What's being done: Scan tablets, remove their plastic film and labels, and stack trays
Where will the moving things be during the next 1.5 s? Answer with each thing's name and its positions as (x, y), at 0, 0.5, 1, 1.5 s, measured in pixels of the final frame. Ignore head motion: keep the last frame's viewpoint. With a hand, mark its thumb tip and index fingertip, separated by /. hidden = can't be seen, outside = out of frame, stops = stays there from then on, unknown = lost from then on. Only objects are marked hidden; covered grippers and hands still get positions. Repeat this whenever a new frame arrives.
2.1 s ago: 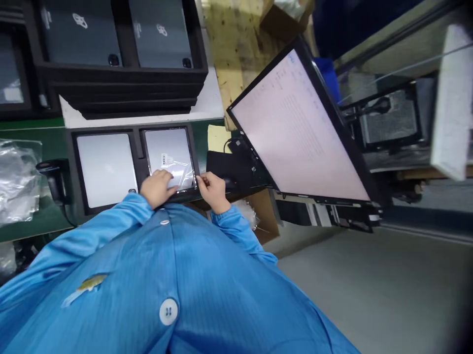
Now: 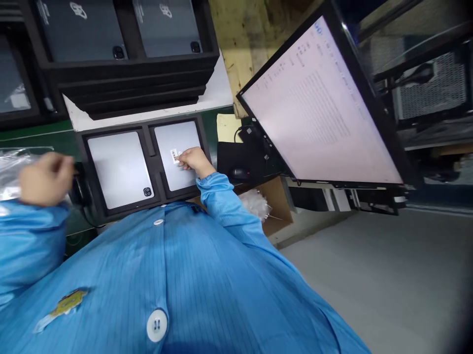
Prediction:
white barcode label: (174, 155) (224, 149) (219, 149) hidden
right hand: (173, 159)/(178, 161) (221, 150)/(222, 158) (216, 150)/(219, 157) (187, 159)/(188, 160)

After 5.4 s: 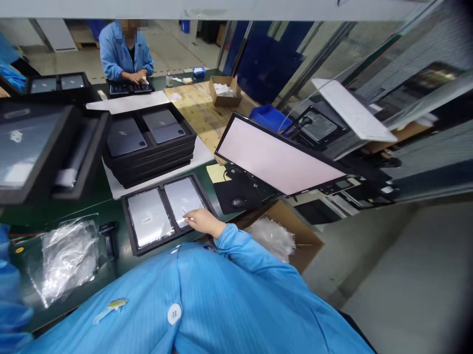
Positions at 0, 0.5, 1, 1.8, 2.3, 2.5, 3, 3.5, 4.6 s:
stacked black foam trays: hidden (145, 197) (179, 207) (176, 204) (167, 217) (168, 215) (166, 213) (166, 211) (189, 200)
gray tablet: hidden (90, 197) (150, 218) (154, 214) (151, 225) (151, 219) stops
gray tablet: hidden (175, 203) (191, 201) (192, 194) (191, 206) (190, 198) stops
clear plastic film: hidden (90, 197) (150, 218) (154, 214) (151, 225) (151, 219) stops
clear plastic film: hidden (175, 203) (191, 201) (192, 194) (191, 206) (190, 199) stops
white barcode label: hidden (75, 162) (135, 203) (138, 202) (135, 210) (135, 207) (135, 207) hidden hidden
white barcode label: hidden (165, 180) (178, 188) (179, 182) (179, 192) (177, 185) stops
black barcode scanner: (109, 238) (109, 238) (109, 238) (109, 238) (109, 238) (110, 239) (108, 215) (121, 203) hidden
right hand: (183, 222)/(180, 221) (194, 205)/(196, 198) (203, 196)/(203, 188) (208, 192)/(206, 192) (208, 204)/(210, 205) (208, 199)/(210, 201) (208, 204)/(214, 198) (208, 200)/(214, 196) (240, 194)/(248, 194)

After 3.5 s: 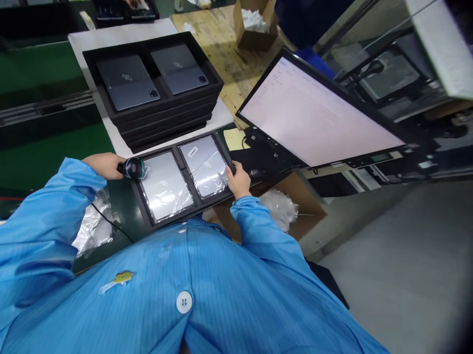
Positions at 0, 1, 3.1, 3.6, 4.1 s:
stacked black foam trays: (186, 178) (216, 166) stops
black barcode scanner: (132, 169) hidden hidden hidden (190, 148)
black computer mouse: (256, 174) (256, 165) (255, 165) (260, 165) (258, 175)
right hand: (228, 167)/(232, 163) (260, 161)/(268, 162) (254, 163)/(267, 162) (258, 163)/(274, 164) (257, 175)/(266, 171)

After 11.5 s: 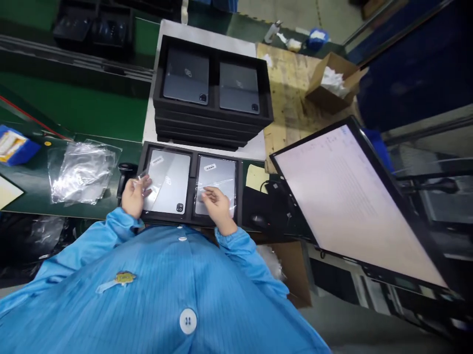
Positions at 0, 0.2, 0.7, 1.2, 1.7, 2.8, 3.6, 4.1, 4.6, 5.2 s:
gray tablet: (167, 182) (167, 182) (167, 182) (167, 182) (167, 182) (167, 182) (167, 182) (167, 182) (166, 175) (162, 165)
clear plastic film: hidden (147, 178) (139, 173) (113, 182) (115, 177) (120, 184) (99, 173) (89, 167) stops
white barcode label: (157, 160) (157, 160) (155, 161) (121, 165) hidden (133, 179) (148, 184) (153, 185) (188, 193) (174, 174)
right hand: (201, 193)/(202, 190) (164, 179)/(168, 179) (157, 158)/(160, 163) (157, 159)/(156, 161) (111, 196)/(118, 182) (133, 182)/(134, 183) (149, 182)/(148, 186) (154, 184)/(155, 187) (188, 191)/(193, 198) (170, 179)/(171, 183)

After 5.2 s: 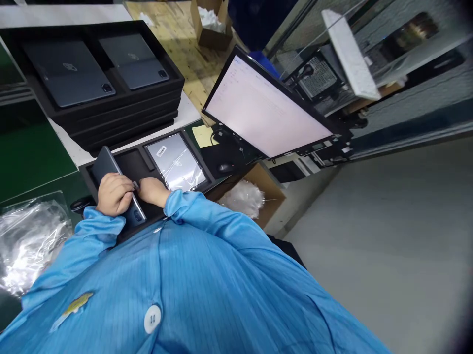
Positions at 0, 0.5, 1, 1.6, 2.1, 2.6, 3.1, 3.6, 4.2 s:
gray tablet: (118, 185) (131, 190) stops
clear plastic film: (177, 165) (180, 169) (180, 166) (160, 167) (110, 196) (49, 232) (55, 234) stops
white barcode label: (161, 150) (161, 150) (161, 150) (163, 155) (163, 155) (163, 157) (199, 164) (218, 163) (179, 159)
left hand: (135, 197)/(132, 195) (159, 190)/(159, 188) (195, 181)/(192, 180) (161, 185)/(157, 189) unknown
right hand: (137, 191)/(140, 194) (200, 175)/(204, 182) (210, 150)/(210, 160) (162, 152)/(164, 151) (164, 157)/(162, 156) (166, 156)/(164, 158) (198, 163)/(201, 166) (213, 163)/(218, 166) (177, 153)/(181, 160)

